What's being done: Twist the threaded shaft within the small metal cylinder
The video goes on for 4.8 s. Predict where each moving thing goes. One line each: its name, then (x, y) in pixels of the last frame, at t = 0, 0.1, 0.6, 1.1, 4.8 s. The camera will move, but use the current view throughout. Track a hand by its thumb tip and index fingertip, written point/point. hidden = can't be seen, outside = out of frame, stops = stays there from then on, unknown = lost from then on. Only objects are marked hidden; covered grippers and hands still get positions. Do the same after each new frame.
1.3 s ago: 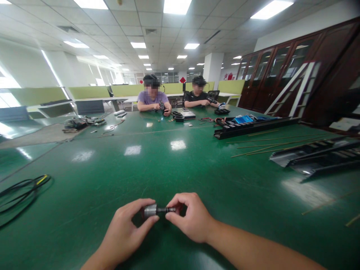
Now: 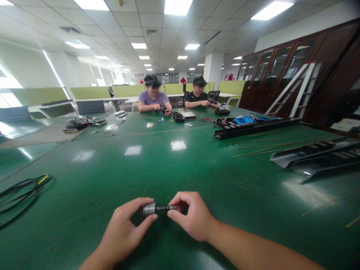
right hand: (170, 213)/(170, 212) (171, 212)/(171, 211) (172, 211)/(172, 210) (172, 210)/(172, 209) (170, 223)/(163, 208)

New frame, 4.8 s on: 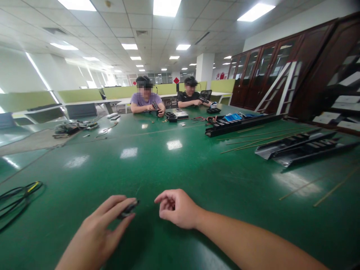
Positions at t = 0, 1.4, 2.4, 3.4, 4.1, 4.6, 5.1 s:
small metal cylinder with threaded shaft: hidden (155, 211) (157, 204) stops
right hand: (160, 218)/(154, 205) (162, 214)/(156, 209) (161, 216)/(154, 195) (160, 215)/(155, 201) (158, 209)/(156, 206) stops

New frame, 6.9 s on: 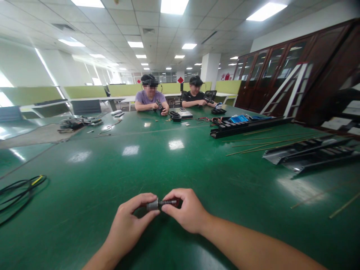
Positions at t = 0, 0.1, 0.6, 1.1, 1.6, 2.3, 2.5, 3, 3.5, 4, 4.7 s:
left hand: (156, 210)/(156, 200) (156, 210)/(156, 200) (156, 210)/(156, 199) (155, 209)/(155, 199) (154, 209)/(154, 199) (153, 208)/(153, 198) (154, 208)/(153, 197) (153, 208)/(153, 197) (153, 207)/(153, 197) stops

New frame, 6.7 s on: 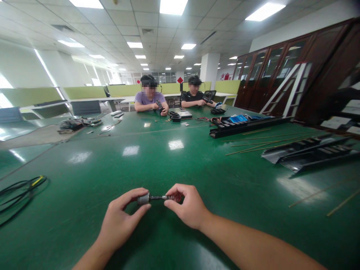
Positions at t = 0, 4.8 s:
small metal cylinder with threaded shaft: (152, 198) (129, 205)
left hand: (147, 204)/(147, 194) (136, 214)/(131, 199)
right hand: (166, 202)/(166, 200) (161, 222)/(172, 226)

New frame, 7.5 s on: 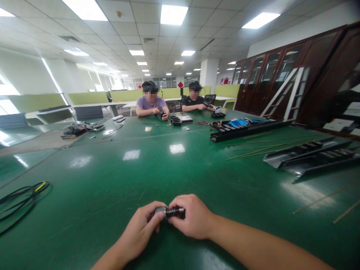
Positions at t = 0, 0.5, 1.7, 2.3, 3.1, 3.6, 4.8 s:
left hand: (165, 211)/(168, 214) (164, 208)/(167, 204) (166, 216)/(166, 208) (164, 215)/(164, 206) stops
right hand: (171, 220)/(170, 215) (169, 223)/(168, 209) (171, 214)/(169, 211) stops

